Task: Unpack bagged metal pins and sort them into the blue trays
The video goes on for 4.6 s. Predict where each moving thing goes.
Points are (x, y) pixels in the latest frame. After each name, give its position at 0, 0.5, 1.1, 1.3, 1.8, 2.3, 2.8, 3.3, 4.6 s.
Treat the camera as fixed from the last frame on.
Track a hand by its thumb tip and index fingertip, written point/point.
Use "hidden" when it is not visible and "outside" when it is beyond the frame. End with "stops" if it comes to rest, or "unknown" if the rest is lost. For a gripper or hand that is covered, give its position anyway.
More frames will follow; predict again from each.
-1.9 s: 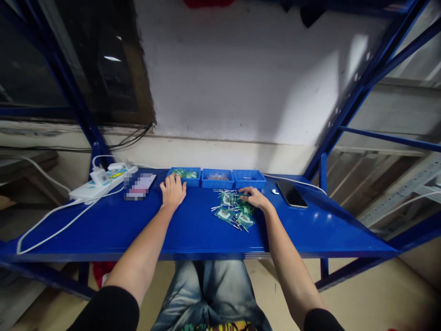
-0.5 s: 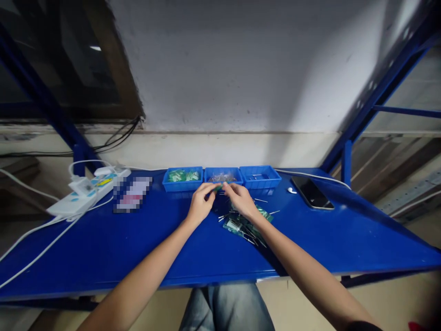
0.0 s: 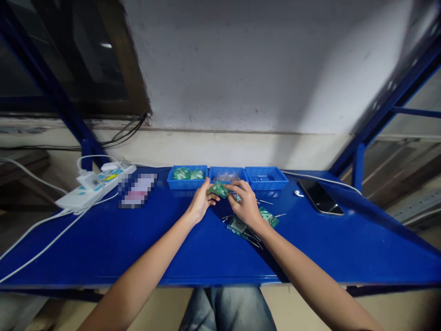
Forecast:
small green plastic packet: (220, 190) (227, 193) (201, 170) (189, 154) hidden hidden hidden hidden hidden
small green plastic packet: hidden hidden hidden hidden (243, 201) (234, 186) (230, 186) (224, 185) (180, 169)
left hand: (212, 179)/(220, 188) (227, 196)/(231, 189) (201, 173)/(200, 168) (185, 162)/(189, 155) (219, 188)/(225, 179) (217, 182)/(223, 181) (223, 188)/(228, 186) (218, 180)/(223, 184) (183, 169)/(178, 167)
right hand: (231, 193)/(223, 188) (231, 186)/(227, 186) (232, 192)/(224, 188) (237, 186)/(231, 185) (238, 203)/(237, 194) (239, 188)/(236, 187) (232, 186)/(229, 192) (235, 195)/(223, 181) (235, 190)/(229, 183)

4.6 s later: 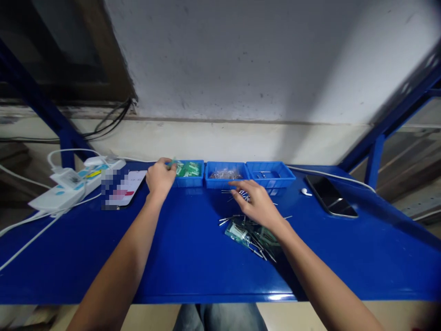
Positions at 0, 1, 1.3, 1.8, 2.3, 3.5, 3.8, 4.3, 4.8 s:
small green plastic packet: (237, 232) (235, 208) (231, 206) (228, 188) (231, 186) (202, 169) (192, 167) hidden hidden
small green plastic packet: (273, 231) (273, 231) (273, 231) (273, 231) (273, 231) (273, 231) (273, 231) (248, 203) (200, 185)
left hand: (176, 164)/(171, 162) (228, 204)/(231, 206) (227, 195)/(229, 195) (221, 183)/(222, 185) (230, 198)/(234, 195) (201, 166)/(198, 162) (193, 162)/(188, 155) (226, 189)/(230, 189) (210, 183)/(210, 184)
right hand: (236, 189)/(229, 182) (234, 191)/(231, 192) (231, 193)/(230, 200) (236, 198)/(238, 191) (235, 184)/(234, 192) (234, 194)/(225, 180) (265, 211)/(262, 197) (259, 203)/(255, 181) (222, 197)/(217, 194)

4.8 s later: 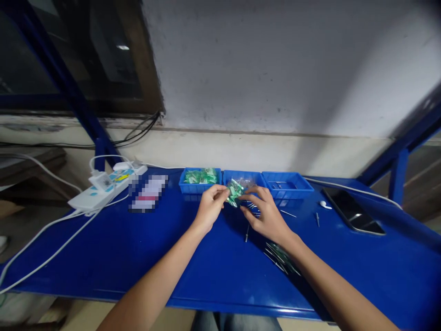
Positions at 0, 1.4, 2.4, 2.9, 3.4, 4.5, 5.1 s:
small green plastic packet: (236, 192) (211, 172) hidden hidden hidden hidden hidden
small green plastic packet: (280, 255) (280, 255) (266, 220) (246, 199) (243, 192) (210, 178) hidden
left hand: (230, 190)/(230, 191) (213, 175)/(209, 173) (252, 216)/(258, 204) (234, 196)/(241, 200) (238, 194)/(240, 192) (209, 186)/(214, 177) (242, 213)/(239, 203)
right hand: (242, 205)/(237, 201) (252, 199)/(245, 196) (261, 189)/(256, 190) (248, 197)/(251, 197) (248, 206)/(243, 202) (206, 174)/(213, 176) (302, 234)/(303, 215)

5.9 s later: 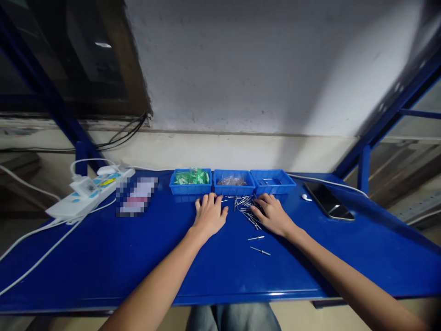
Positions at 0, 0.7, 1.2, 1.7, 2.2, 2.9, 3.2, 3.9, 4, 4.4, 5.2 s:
pile of metal pins: (247, 208) (242, 204) (247, 213) (235, 210) (239, 215) (238, 216) (244, 217) stops
metal pin: hidden hidden hidden hidden hidden hidden (228, 203) (234, 203) (240, 195) hidden hidden
metal pin: hidden hidden hidden hidden hidden hidden hidden hidden hidden (231, 216) (234, 203)
left hand: (226, 206)/(222, 197) (242, 214)/(238, 197) (236, 209)/(232, 195) (222, 204)/(229, 198) (211, 203)/(220, 199) (219, 210)/(219, 214) (223, 199)/(225, 203) (229, 200)/(230, 204) (229, 205)/(231, 206) (227, 212)/(225, 215) (231, 200)/(231, 206)
right hand: (251, 208)/(251, 202) (246, 212)/(242, 196) (258, 237)/(253, 202) (231, 220)/(229, 196) (230, 222)/(226, 209) (233, 215)/(233, 209) (232, 206)/(232, 205) (240, 204)/(238, 205) (249, 196)/(249, 199) (257, 188)/(258, 177) (238, 207)/(235, 205)

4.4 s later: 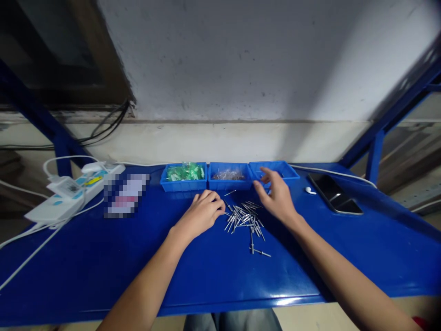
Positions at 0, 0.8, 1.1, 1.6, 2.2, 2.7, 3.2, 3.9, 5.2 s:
metal pin: (228, 214) (231, 201) (268, 171) hidden hidden hidden hidden hidden hidden
metal pin: hidden hidden (223, 213) (227, 203) (234, 199) hidden hidden hidden hidden
metal pin: hidden hidden hidden hidden hidden (228, 208) (235, 200) (270, 172) hidden
metal pin: hidden hidden hidden hidden hidden hidden hidden (228, 217) (268, 173)
left hand: (224, 210)/(222, 213) (227, 199)/(228, 204) (217, 212)/(218, 208) (222, 198)/(222, 207) (225, 201)/(232, 197) (223, 205)/(224, 209) (231, 201)/(232, 202) (220, 218)/(219, 221) (201, 216)/(201, 216)
right hand: (257, 183)/(258, 171) (236, 206)/(232, 203) (271, 175)/(270, 178) (233, 207)/(230, 205) (244, 195)/(245, 203) (250, 188)/(249, 185) (239, 199)/(240, 205) (272, 175)/(275, 168) (274, 168)/(278, 162)

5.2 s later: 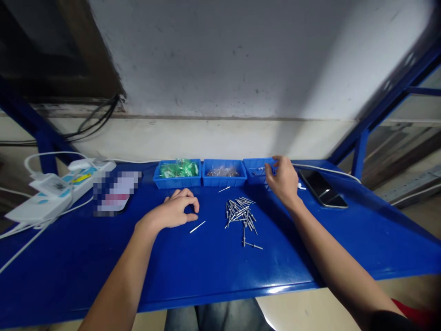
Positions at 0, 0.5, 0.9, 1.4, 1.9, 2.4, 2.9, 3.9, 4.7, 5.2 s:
metal pin: (198, 226) (199, 217) (222, 201) (234, 185) hidden hidden hidden hidden hidden hidden
metal pin: hidden hidden hidden hidden (225, 196) (225, 196) (225, 196) (225, 196) (232, 188) (262, 163)
blue tray of metal pins: (263, 170) (263, 170) (263, 170) (263, 170) (268, 168) (270, 169) stops
left hand: (196, 212)/(196, 212) (196, 214)/(196, 219) (219, 201)/(219, 204) (221, 192)/(223, 190) (221, 193)/(223, 195) (217, 188)/(218, 188) (206, 182)/(200, 174) (204, 184)/(208, 179) (227, 190)/(227, 189) (222, 198)/(224, 194)
right hand: (267, 164)/(271, 159) (236, 187)/(234, 183) (226, 206)/(223, 202) (242, 185)/(240, 188) (243, 177)/(239, 179) (242, 177)/(241, 182) (238, 177)/(238, 182) (242, 179)/(240, 182) (237, 184)/(236, 193) (264, 167)/(265, 174)

